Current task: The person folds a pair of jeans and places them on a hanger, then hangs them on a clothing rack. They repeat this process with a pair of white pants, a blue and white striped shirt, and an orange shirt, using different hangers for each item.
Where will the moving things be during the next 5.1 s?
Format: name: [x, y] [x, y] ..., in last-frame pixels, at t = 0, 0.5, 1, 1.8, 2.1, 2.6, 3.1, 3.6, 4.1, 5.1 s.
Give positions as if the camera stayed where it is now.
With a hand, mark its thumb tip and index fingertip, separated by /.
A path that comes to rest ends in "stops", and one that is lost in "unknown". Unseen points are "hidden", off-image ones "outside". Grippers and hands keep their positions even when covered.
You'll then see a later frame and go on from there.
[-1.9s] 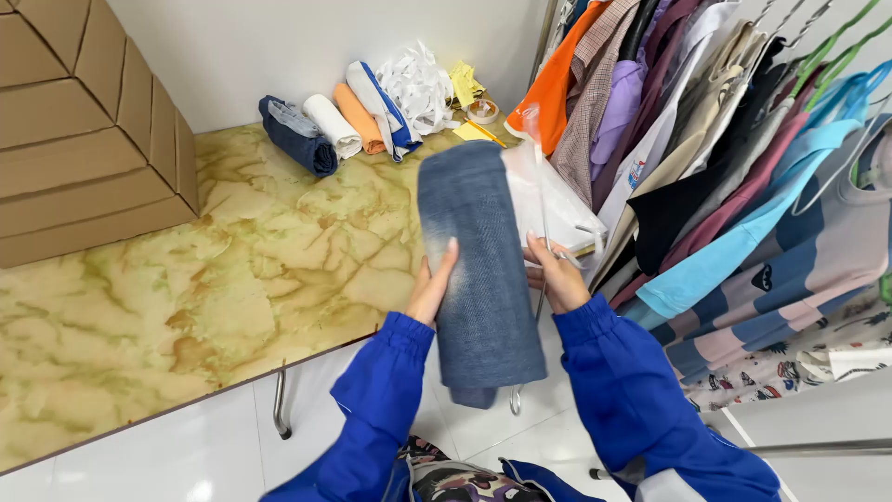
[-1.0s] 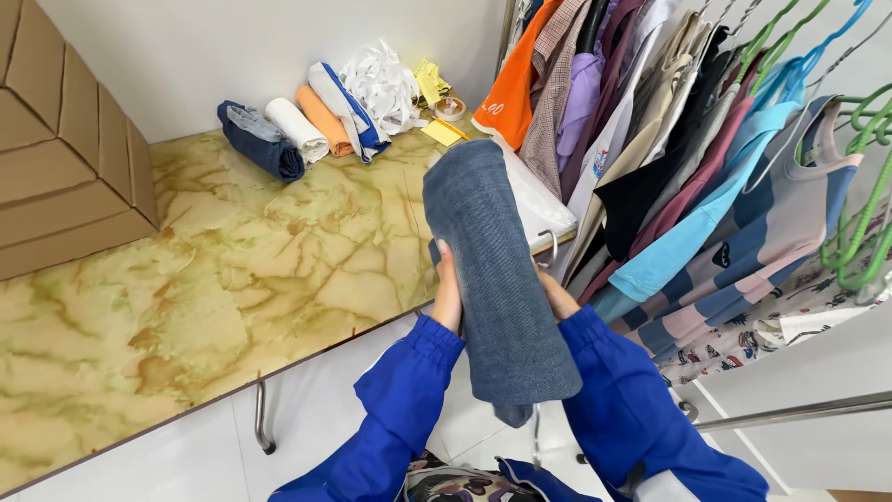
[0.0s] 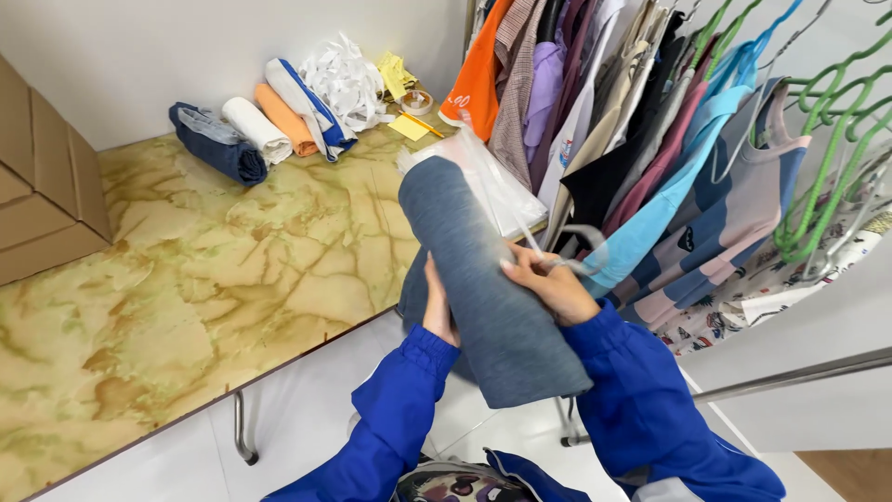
faded blue jeans: [485, 286] [465, 306] [486, 292] [486, 312] [492, 303] [494, 281] [464, 309] [477, 325] [475, 305] [502, 240]
white wire hanger: [544, 258] [529, 306] [561, 250] [526, 264] [530, 262] [607, 234] [550, 258] [559, 281] [551, 246] [531, 269]
left hand: [431, 235]/[474, 257] [426, 234]/[457, 253] [405, 235]/[438, 256] [416, 241]/[433, 254] [468, 269]/[445, 252] [468, 300]/[451, 265] [397, 311]/[393, 265] [407, 300]/[414, 247] [395, 246]/[428, 268] [509, 263]/[488, 256]
right hand: [501, 266]/[525, 281] [501, 304]/[520, 305] [510, 288]/[526, 274] [527, 282]/[545, 290] [548, 260]/[555, 275] [584, 241]/[591, 259] [531, 239]/[526, 244] [515, 266]/[519, 274] [509, 287]/[521, 260] [496, 280]/[526, 287]

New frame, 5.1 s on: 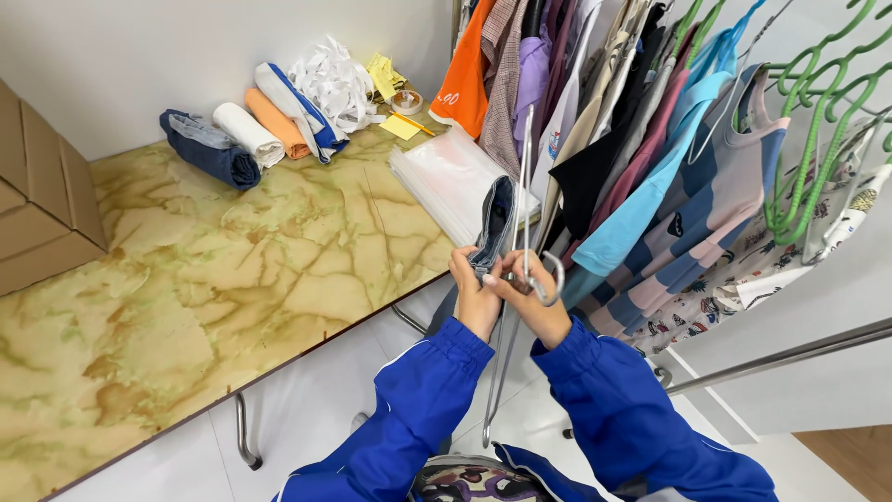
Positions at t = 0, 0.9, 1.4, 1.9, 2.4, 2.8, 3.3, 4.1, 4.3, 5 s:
faded blue jeans: [492, 237] [488, 250] [491, 269] [503, 286] [493, 336] [504, 343] [500, 342] [491, 367] [488, 371] [481, 356]
white wire hanger: [521, 265] [497, 282] [510, 278] [543, 294] [634, 284] [618, 260] [602, 273] [566, 291] [562, 287] [519, 262]
left hand: [500, 260]/[479, 253] [458, 248]/[453, 267] [461, 272]/[461, 278] [502, 309]/[495, 288] [389, 265]/[391, 246] [389, 251]/[398, 242] [393, 248]/[399, 236] [436, 274]/[452, 265] [430, 272]/[450, 264] [420, 252]/[411, 262]
right hand: [487, 277]/[517, 284] [465, 293]/[481, 293] [467, 295]/[493, 309] [525, 259]/[543, 278] [621, 253]/[609, 256] [621, 259]/[604, 263] [616, 269]/[616, 306] [566, 272]/[562, 305] [561, 269]/[558, 302] [594, 295]/[569, 254]

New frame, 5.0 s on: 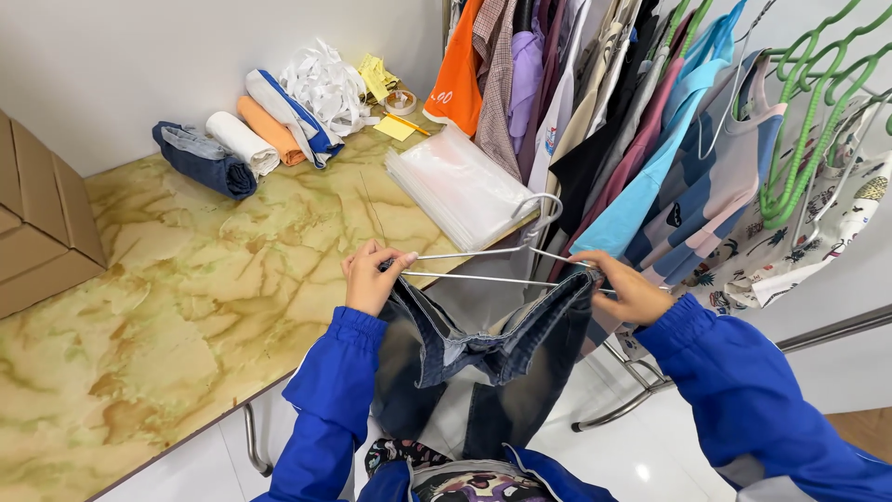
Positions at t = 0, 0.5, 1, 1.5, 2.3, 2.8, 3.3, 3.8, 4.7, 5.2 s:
faded blue jeans: [481, 360] [481, 358] [481, 340] [473, 335] [473, 356] [538, 353] [640, 384] [676, 399] [660, 296] [660, 234]
white wire hanger: [516, 262] [509, 257] [491, 240] [440, 242] [476, 258] [575, 243] [707, 254] [750, 274] [743, 194] [770, 104]
left hand: [415, 256]/[406, 266] [403, 259]/[399, 269] [382, 253]/[379, 268] [358, 273]/[348, 266] [392, 251]/[375, 252] [481, 216]/[450, 215] [618, 231]/[618, 214] [695, 225]/[700, 197] [646, 179]/[604, 173] [666, 161]/[653, 155]
right hand: [594, 292]/[566, 252] [605, 266]/[578, 265] [634, 258]/[634, 221] [609, 250]/[597, 250] [634, 326]/[583, 309] [681, 330]/[693, 347] [772, 343]/[739, 337] [767, 340]/[740, 340] [738, 224]/[719, 217] [753, 140]/[743, 128]

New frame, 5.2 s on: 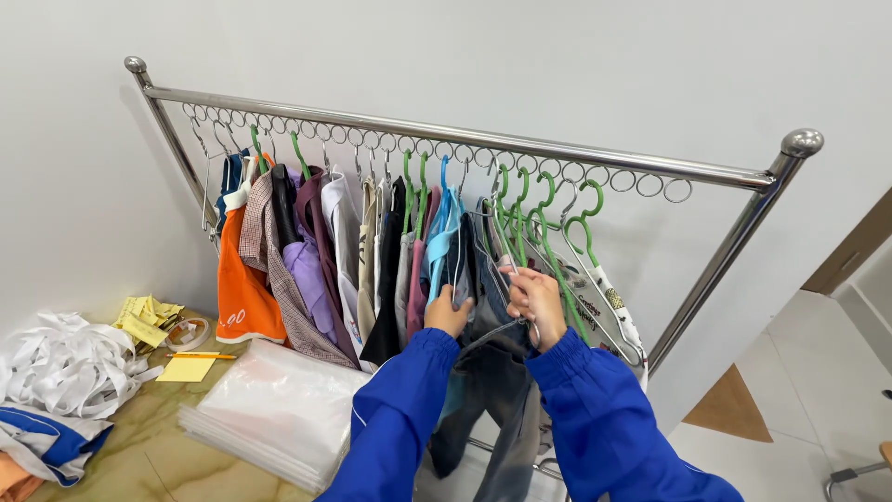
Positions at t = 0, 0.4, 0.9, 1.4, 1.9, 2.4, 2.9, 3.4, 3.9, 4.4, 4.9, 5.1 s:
faded blue jeans: [491, 376] [476, 370] [477, 367] [467, 368] [479, 356] [484, 364] [495, 383] [492, 405] stops
white wire hanger: [505, 251] [488, 241] [494, 240] [487, 243] [497, 237] [501, 249] [510, 252] [505, 246] stops
left hand: [467, 298]/[456, 294] [449, 296]/[454, 322] [453, 302]/[464, 326] [449, 292]/[456, 321] [451, 294]/[463, 316] [457, 310]/[458, 295] [452, 349]/[448, 336] [331, 381]/[344, 367] outside outside outside outside
right hand: [510, 278]/[500, 268] [485, 273]/[476, 265] [493, 276]/[483, 268] [470, 303]/[477, 290] [508, 292]/[505, 293] [504, 308]/[528, 288] [532, 341]/[538, 326] [467, 347]/[474, 322] [204, 456]/[198, 450] outside outside outside

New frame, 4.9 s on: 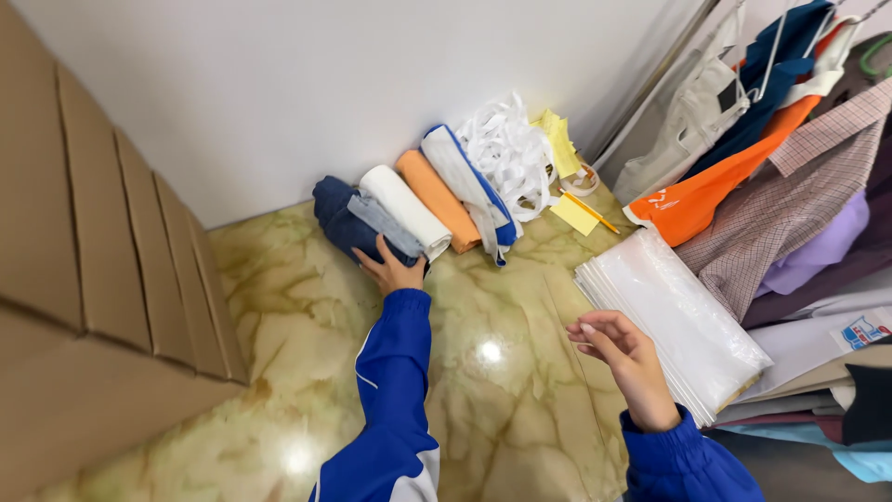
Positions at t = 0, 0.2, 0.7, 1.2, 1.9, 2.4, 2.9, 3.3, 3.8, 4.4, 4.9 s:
dark blue jeans with light cuffs: [365, 226] [361, 231] [407, 339] [593, 401] [758, 481] outside outside [517, 449] [533, 478] [601, 472] outside
left hand: [421, 255]/[379, 235] [406, 264]/[372, 251] [406, 374]/[364, 359] [591, 476]/[527, 391] [697, 487]/[671, 458] [543, 501]/[547, 469] [416, 486]/[404, 454] [514, 395]/[487, 378] [515, 425]/[532, 443] [580, 425]/[561, 404] [722, 478]/[661, 455]
right hand: [587, 330]/[581, 323] [588, 329]/[581, 322] [509, 365]/[508, 350] [591, 380]/[599, 352] [764, 467]/[755, 423] outside [780, 460]/[706, 425] [604, 403]/[567, 400] [580, 411]/[546, 405] [647, 440]/[611, 418] [769, 458]/[696, 433]

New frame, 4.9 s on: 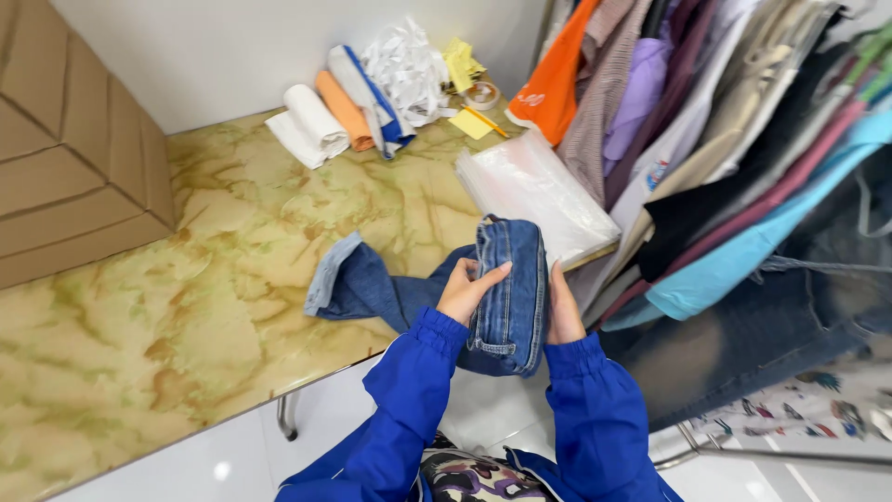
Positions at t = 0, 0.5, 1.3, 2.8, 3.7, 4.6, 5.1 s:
dark blue jeans with light cuffs: [474, 293] [499, 288] [682, 303] [666, 346] [641, 291] [638, 308] [638, 302]
left hand: [512, 266]/[488, 270] [573, 291]/[548, 242] [701, 267]/[675, 244] [581, 235]/[592, 209] [540, 193]/[539, 159] [540, 214]/[559, 211] [541, 202]/[561, 199]
right hand: [551, 249]/[522, 254] [576, 294]/[601, 273] [755, 308]/[772, 300] [868, 303]/[859, 281] outside/[834, 190] [885, 219]/[841, 199] [880, 224]/[850, 197]

